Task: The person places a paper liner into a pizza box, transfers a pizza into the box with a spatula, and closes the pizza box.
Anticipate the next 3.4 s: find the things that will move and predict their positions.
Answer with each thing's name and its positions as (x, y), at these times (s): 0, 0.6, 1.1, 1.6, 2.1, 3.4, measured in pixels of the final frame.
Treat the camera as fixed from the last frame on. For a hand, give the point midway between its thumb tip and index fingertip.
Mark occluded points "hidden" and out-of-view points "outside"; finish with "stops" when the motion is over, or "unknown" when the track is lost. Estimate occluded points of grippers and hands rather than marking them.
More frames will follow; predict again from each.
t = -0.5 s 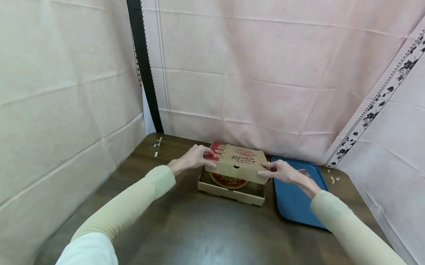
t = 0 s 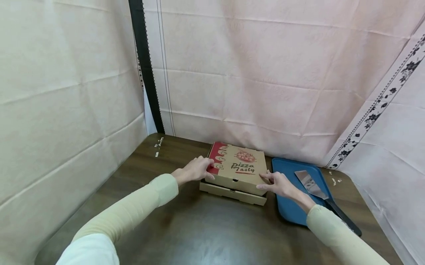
left hand: (213, 175) (221, 159) (228, 147) (227, 153) (226, 155) (227, 157)
right hand: (256, 180) (260, 161) (247, 150) (244, 158) (242, 160) (243, 163)

